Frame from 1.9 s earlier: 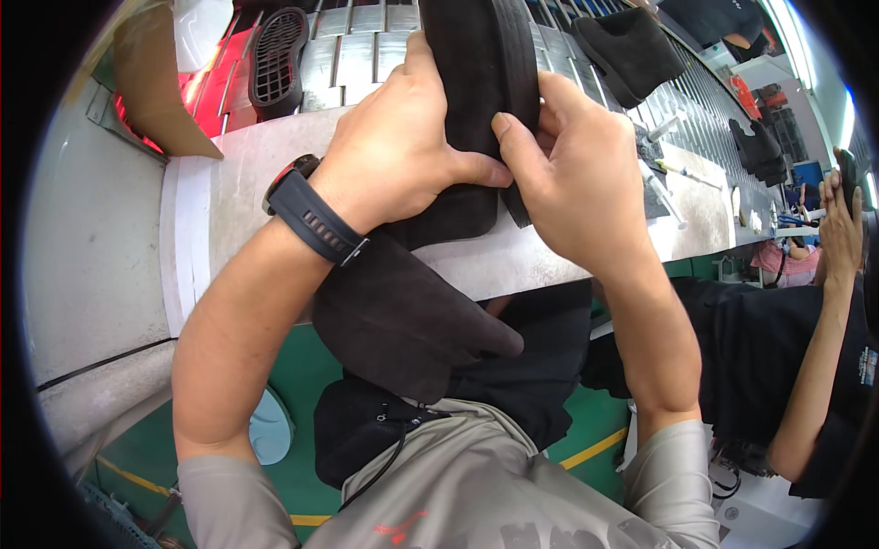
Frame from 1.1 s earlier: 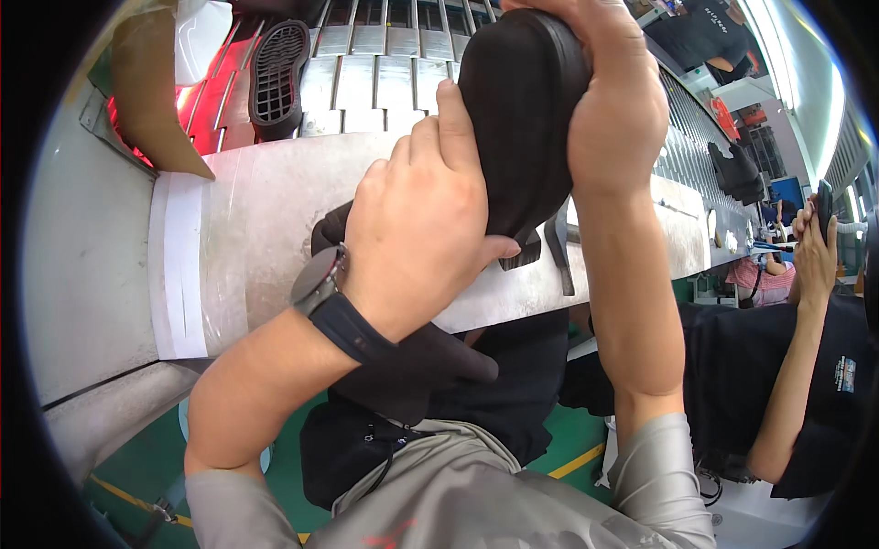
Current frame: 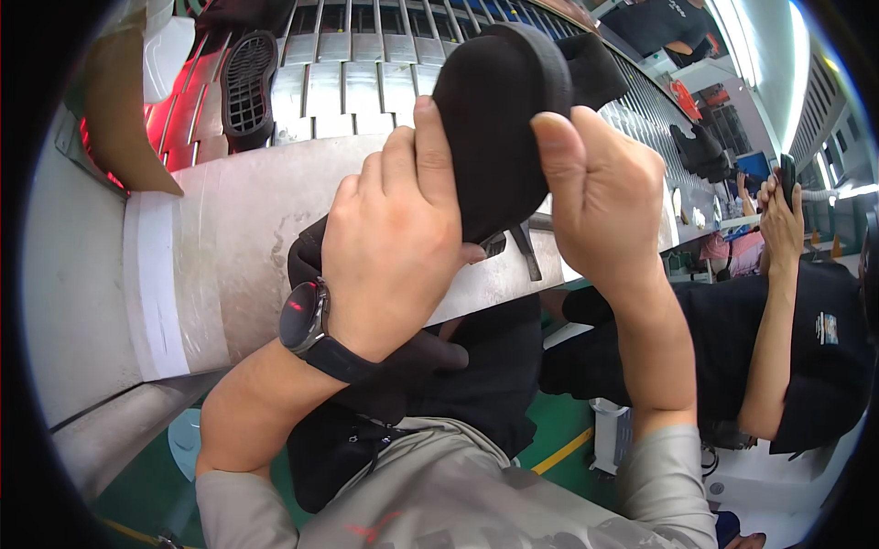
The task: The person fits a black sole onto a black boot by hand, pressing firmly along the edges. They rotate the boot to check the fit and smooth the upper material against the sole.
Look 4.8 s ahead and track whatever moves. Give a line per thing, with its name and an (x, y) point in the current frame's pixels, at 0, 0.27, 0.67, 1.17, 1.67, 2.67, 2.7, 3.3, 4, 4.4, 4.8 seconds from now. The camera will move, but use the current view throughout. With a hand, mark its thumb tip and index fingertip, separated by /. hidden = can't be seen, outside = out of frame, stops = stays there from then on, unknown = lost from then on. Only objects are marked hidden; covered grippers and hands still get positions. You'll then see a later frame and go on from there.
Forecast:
black suede boot: (481, 185) (490, 194) (496, 193) (481, 193) (502, 197) (451, 257) (452, 252) (461, 245) (425, 236) (456, 253) (442, 257)
black rubber sole: (552, 117) (573, 146) (584, 159) (560, 134) (613, 181) (542, 211) (541, 208) (486, 201) (486, 198) (507, 204) (486, 198)
left hand: (463, 245)/(430, 97) (461, 257)/(437, 107) (458, 260)/(440, 119) (451, 264)/(426, 110) (464, 277)/(454, 143) (489, 204)/(500, 65) (495, 215)/(489, 76) (506, 232)/(484, 115) (511, 222)/(476, 117) (509, 235)/(487, 105) (502, 232)/(468, 100)
right hand: (534, 117)/(565, 164) (590, 68)/(580, 167) (559, 35)/(563, 130) outside/(468, 10) (544, 220)/(565, 87) (588, 169)/(538, 120) (595, 152)/(544, 107) (582, 140)/(563, 117) (489, 252)/(472, 193) (579, 114)/(513, 94) (583, 133)/(547, 109)

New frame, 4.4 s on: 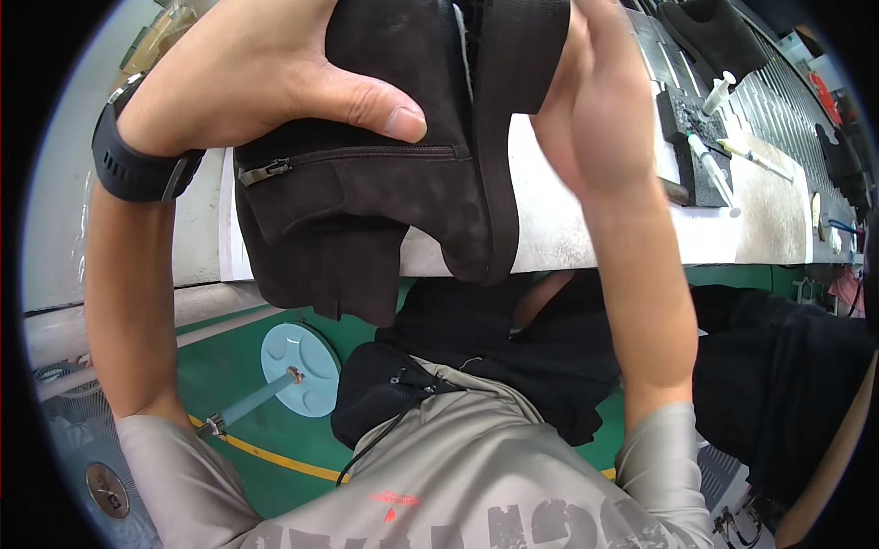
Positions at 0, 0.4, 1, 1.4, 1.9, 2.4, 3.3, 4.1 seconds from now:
black suede boot: (371, 172) (351, 175) (354, 178) (366, 188) (389, 214) (413, 221) (397, 195) (406, 191)
black rubber sole: (497, 124) (491, 122) (485, 116) (492, 111) (522, 109) (537, 114) (545, 126) (541, 132)
left hand: (459, 153)/(399, 10) (438, 147)/(382, 13) (399, 129)/(380, 9) (413, 150)/(370, 15) (444, 177)/(380, 24) (447, 182)/(395, 27) (472, 168)/(385, 35) (468, 164)/(380, 34)
right hand: outside (622, 36)/(545, 5) outside outside outside outside outside outside

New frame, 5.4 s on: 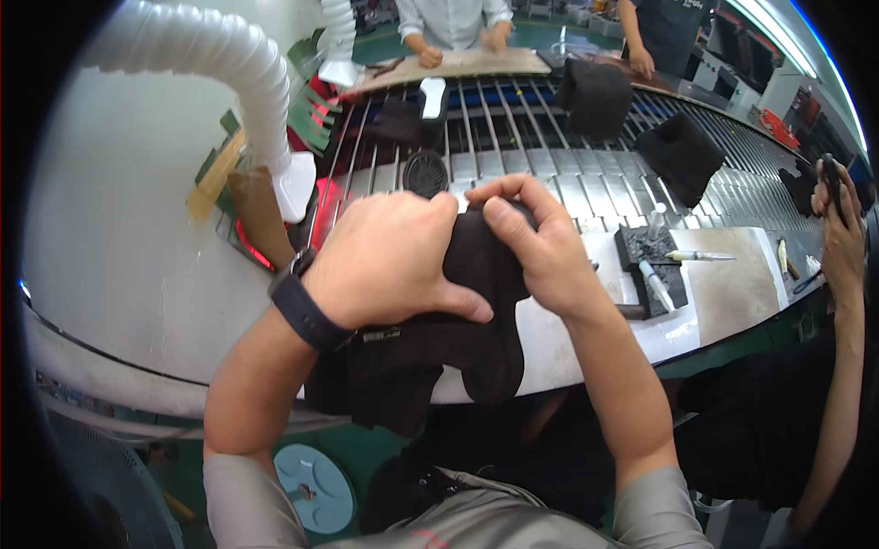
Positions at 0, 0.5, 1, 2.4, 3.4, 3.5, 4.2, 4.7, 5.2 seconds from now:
black suede boot: (426, 336) (421, 334) (405, 311) (476, 334) (496, 412) (496, 409) (468, 377) (441, 323) (448, 324)
black rubber sole: (511, 295) (501, 306) (477, 279) (541, 303) (566, 401) (566, 398) (532, 378) (482, 364) (489, 370)
left hand: (477, 305)/(429, 225) (464, 293)/(419, 220) (433, 263)/(402, 200) (474, 378)/(459, 266) (495, 467)/(519, 423) (497, 464)/(519, 423) (468, 436)/(482, 386) (464, 417)/(433, 343) (473, 411)/(441, 347)
right hand: (485, 201)/(480, 194) (475, 190)/(470, 187) (457, 357)/(482, 293) (581, 318)/(561, 229) (595, 460)/(601, 436) (595, 460)/(602, 435) (514, 461)/(544, 425) (495, 389)/(470, 337) (500, 393)/(472, 364)

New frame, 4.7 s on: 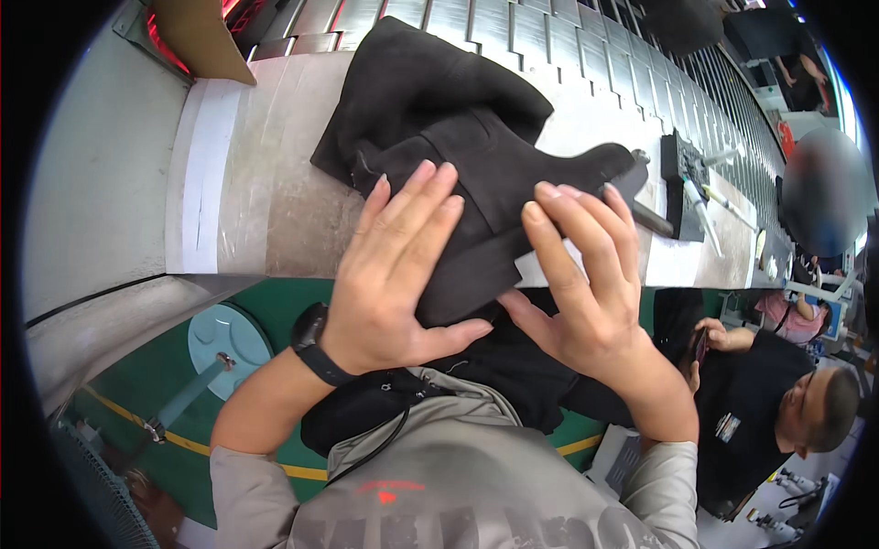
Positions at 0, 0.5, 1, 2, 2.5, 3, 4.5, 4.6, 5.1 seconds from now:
black suede boot: (474, 165) (470, 168) (461, 169) (467, 174) (467, 170) (516, 141) (463, 150) (455, 155) (452, 147)
black rubber sole: (529, 244) (534, 255) (532, 257) (546, 255) (541, 252) (609, 178) (576, 191) (572, 184) (581, 179)
left hand: (472, 312)/(463, 196) (488, 306)/(468, 204) (487, 303)/(469, 210) (473, 315)/(454, 220) (480, 308)/(461, 214) (590, 220)/(581, 99) (588, 176)/(556, 102) (569, 136)/(543, 112) (561, 151)/(543, 106)
right hand: (525, 279)/(539, 205) (530, 287)/(519, 244) (550, 283)/(539, 214) (575, 279)/(585, 168) (556, 277)/(572, 158) (653, 119)/(653, 95) (597, 30)/(583, 43) (624, 55)/(618, 69) (545, 216)/(585, 250)

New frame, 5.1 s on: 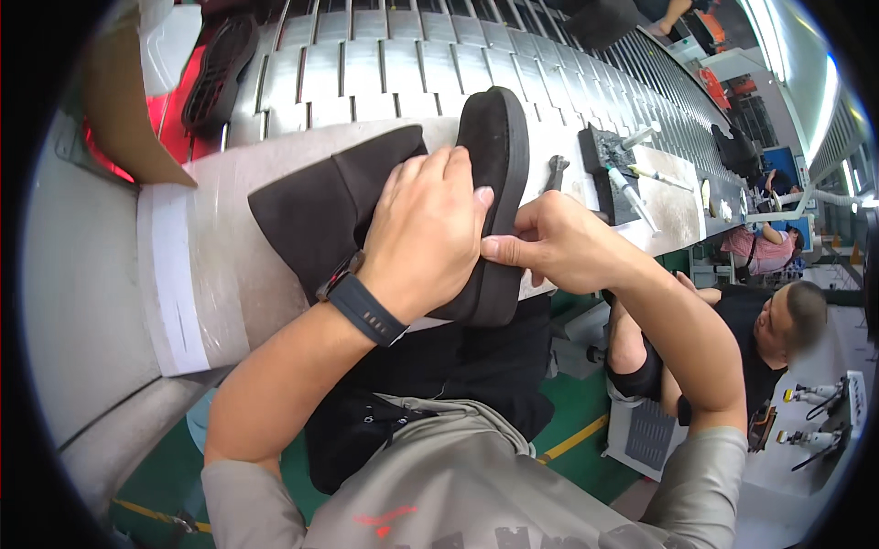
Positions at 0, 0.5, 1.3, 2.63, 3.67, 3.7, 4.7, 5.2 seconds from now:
black suede boot: (391, 206) (425, 208) (432, 218) (381, 263) (463, 307) (464, 308) (436, 263) (433, 261)
black rubber sole: (508, 206) (507, 208) (507, 235) hidden (555, 327) (555, 328) (529, 263) (527, 264)
left hand: (484, 188)/(462, 148) (518, 210)/(488, 127) (513, 253)/(487, 167) (514, 313)/(532, 274) (531, 363)/(549, 350) (531, 364)/(549, 352) (497, 296)/(521, 271) (503, 303)/(521, 277)
right hand: (484, 246)/(528, 263) (527, 81)/(499, 79) (600, 138)/(543, 122) (596, 439)/(576, 262) (613, 318)/(539, 290) (613, 319)/(538, 291) (564, 233)/(503, 228) (522, 247)/(514, 246)

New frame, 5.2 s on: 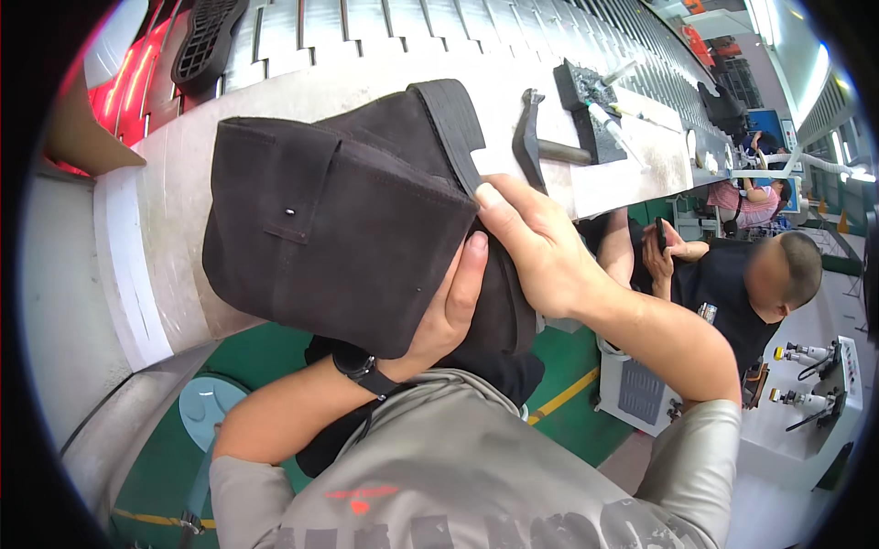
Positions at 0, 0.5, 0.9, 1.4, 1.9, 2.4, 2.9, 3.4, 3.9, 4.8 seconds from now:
black suede boot: (371, 220) (372, 219) (356, 218) (414, 34) (605, 168) (598, 87) (559, 16) (623, 184) (593, 299) (402, 233)
black rubber sole: (488, 213) (489, 217) (468, 217) (621, 118) (692, 170) (689, 111) (676, 68) (710, 196) (646, 232) (456, 184)
left hand: (462, 262)/(480, 229) (457, 278)/(480, 241) (455, 360)/(425, 289) (412, 416)/(350, 288) (546, 251)/(631, 81) (548, 177)/outside (548, 93)/outside (551, 294)/(663, 132) (574, 384)/(625, 373) (502, 411)/(545, 316)
right hand: (478, 192)/(472, 193) (453, 183)/(499, 215) (416, 77)/(421, 100) (532, 161)/(656, 20) (754, 157)/(648, 51) (739, 109)/(629, 17) (745, 84)/outside (684, 311)/(660, 87) (616, 359)/(680, 182) (434, 375)/(484, 301)

